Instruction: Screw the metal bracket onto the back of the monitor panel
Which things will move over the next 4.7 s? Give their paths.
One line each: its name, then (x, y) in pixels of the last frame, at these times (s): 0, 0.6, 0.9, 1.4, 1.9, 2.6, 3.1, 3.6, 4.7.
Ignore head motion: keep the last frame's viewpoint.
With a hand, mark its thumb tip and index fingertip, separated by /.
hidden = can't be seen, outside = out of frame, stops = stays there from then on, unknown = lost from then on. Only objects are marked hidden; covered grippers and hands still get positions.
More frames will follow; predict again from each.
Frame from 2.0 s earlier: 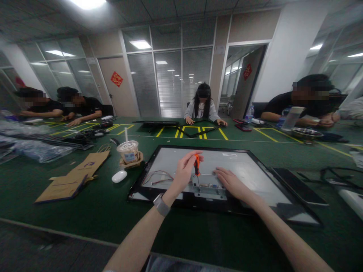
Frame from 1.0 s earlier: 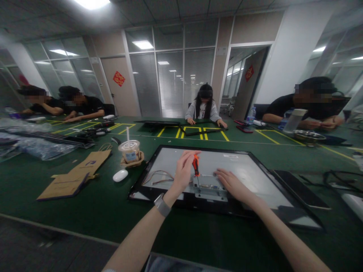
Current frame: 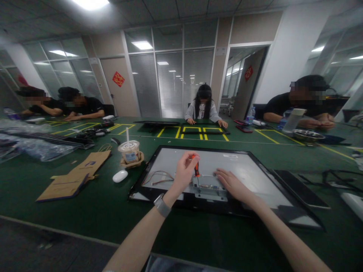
left hand: (198, 156)/(199, 158) (201, 159)/(202, 159) (197, 157)/(202, 155) (196, 154)/(201, 156) (196, 155)/(201, 155) (194, 155)/(201, 158) (198, 157)/(204, 158) (204, 162)/(206, 157) (203, 162)/(204, 159)

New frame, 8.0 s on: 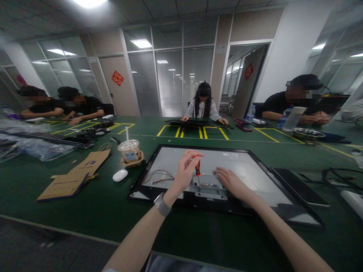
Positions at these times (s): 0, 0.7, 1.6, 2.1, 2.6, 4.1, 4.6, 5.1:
left hand: (199, 157)/(204, 158) (200, 157)/(202, 155) (202, 160)/(202, 155) (198, 159)/(203, 156) (201, 160)/(205, 156) (199, 159)/(195, 157) (198, 157)/(203, 154) (197, 155)/(204, 156)

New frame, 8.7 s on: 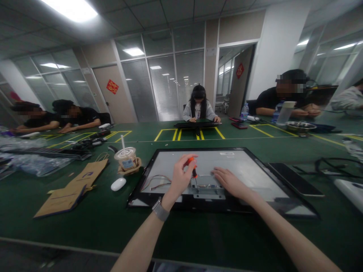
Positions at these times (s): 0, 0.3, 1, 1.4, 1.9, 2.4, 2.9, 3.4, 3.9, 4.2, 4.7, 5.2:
left hand: (195, 161)/(198, 158) (192, 160)/(198, 158) (188, 159)/(196, 155) (192, 159)/(196, 159) (195, 162)/(198, 159) (195, 162)/(195, 159) (190, 159)/(195, 153) (190, 159)/(196, 157) (187, 157)/(195, 156) (195, 161)/(197, 160) (195, 160)/(197, 161) (192, 159)/(197, 159)

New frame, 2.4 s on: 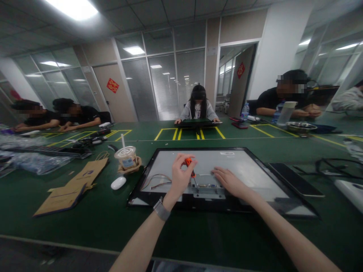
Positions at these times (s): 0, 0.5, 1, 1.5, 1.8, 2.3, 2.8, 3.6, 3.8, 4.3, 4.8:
left hand: (195, 161)/(196, 159) (190, 159)/(195, 153) (190, 158)/(196, 157) (188, 156)/(195, 155) (195, 160)/(198, 160) (195, 160)/(197, 161) (192, 159)/(197, 159) stops

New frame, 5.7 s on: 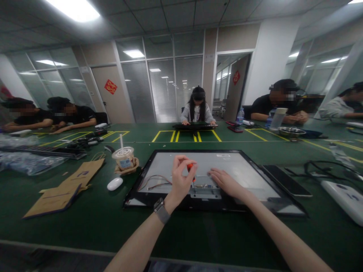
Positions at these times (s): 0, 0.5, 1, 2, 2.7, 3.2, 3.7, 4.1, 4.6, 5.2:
left hand: (194, 165)/(196, 165) (193, 164)/(198, 161) (193, 162)/(196, 159) (191, 162)/(197, 158) (191, 161)/(194, 158) (190, 161)/(193, 159) (193, 162)/(194, 161) (190, 160)/(193, 158) (191, 161)/(193, 158) (183, 159)/(190, 155)

